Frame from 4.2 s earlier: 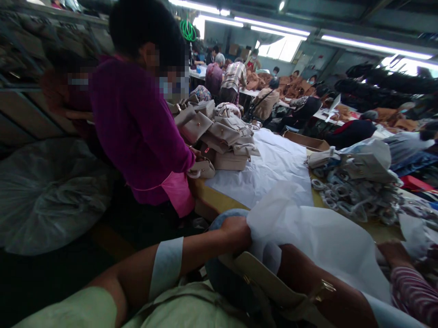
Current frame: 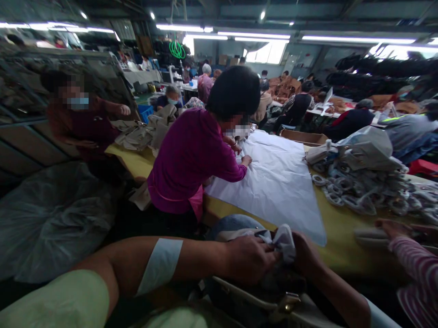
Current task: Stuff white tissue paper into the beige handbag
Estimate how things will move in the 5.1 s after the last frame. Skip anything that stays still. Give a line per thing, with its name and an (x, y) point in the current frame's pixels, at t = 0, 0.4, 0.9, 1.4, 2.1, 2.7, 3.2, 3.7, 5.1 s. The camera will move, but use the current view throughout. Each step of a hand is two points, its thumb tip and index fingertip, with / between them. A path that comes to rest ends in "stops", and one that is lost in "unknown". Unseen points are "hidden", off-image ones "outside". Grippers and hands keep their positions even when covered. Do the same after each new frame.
beige handbag with gold clasp: (264, 299) (262, 291) (260, 287) (262, 279) (262, 281) (261, 278) (262, 276) (262, 275) (260, 278)
white tissue paper sheet: (279, 251) (273, 252) (266, 256) (262, 253) (258, 253) (261, 254) (263, 249) (260, 249) hidden
left hand: (269, 272)/(280, 260) (259, 260)/(271, 257) (255, 256)/(259, 239) (247, 247)/(254, 242) (236, 262)/(247, 259) (249, 253)/(247, 246) (248, 245)/(244, 243) (244, 258)/(248, 255) (239, 266)/(251, 260)
right hand: (278, 247)/(277, 247) (277, 239)/(266, 229) (274, 249)/(271, 245) (281, 254)/(271, 256) (268, 261)/(264, 263) (267, 254)/(257, 251) (287, 258)/(277, 260) (281, 256)/(273, 264) (253, 279)/(254, 288)

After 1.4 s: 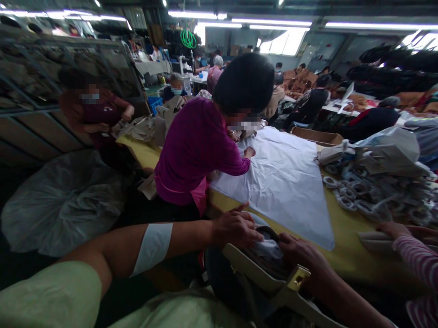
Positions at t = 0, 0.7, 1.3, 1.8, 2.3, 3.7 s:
left hand: (253, 245)/(260, 240) (242, 259)/(252, 257) (255, 252)/(252, 243) (254, 243)/(250, 241) (249, 256)/(254, 253) (243, 263)/(256, 258)
right hand: (288, 255)/(277, 256) (273, 261)/(270, 262) (273, 254)/(263, 250) (294, 260)/(283, 261) (289, 258)/(279, 265) (258, 277)/(258, 286)

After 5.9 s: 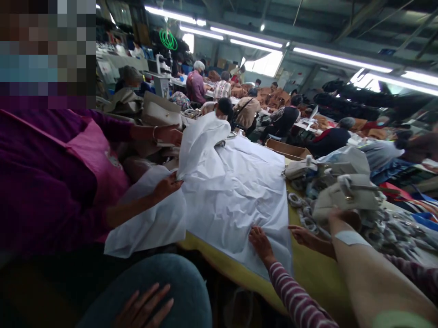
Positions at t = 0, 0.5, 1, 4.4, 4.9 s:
beige handbag with gold clasp: hidden hidden hidden (168, 220) outside
right hand: (251, 236)/(250, 237) (255, 241)/(248, 240) (239, 211)/(237, 214) (172, 166)/(170, 179) outside

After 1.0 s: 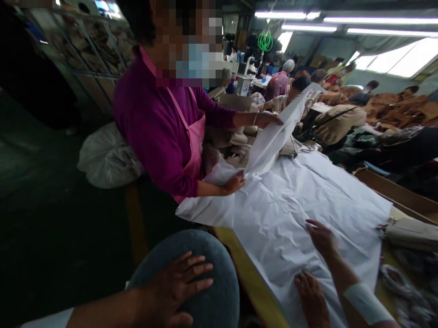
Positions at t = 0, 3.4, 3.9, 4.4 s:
beige handbag with gold clasp: hidden (240, 215) (174, 288) (178, 324)
left hand: (189, 326)/(214, 284) (180, 287)/(191, 250) (170, 209)/(186, 225) (180, 256)/(183, 251)
right hand: (293, 240)/(288, 241) (267, 169)/(254, 179) (167, 302)/(170, 300) outside/(191, 279)

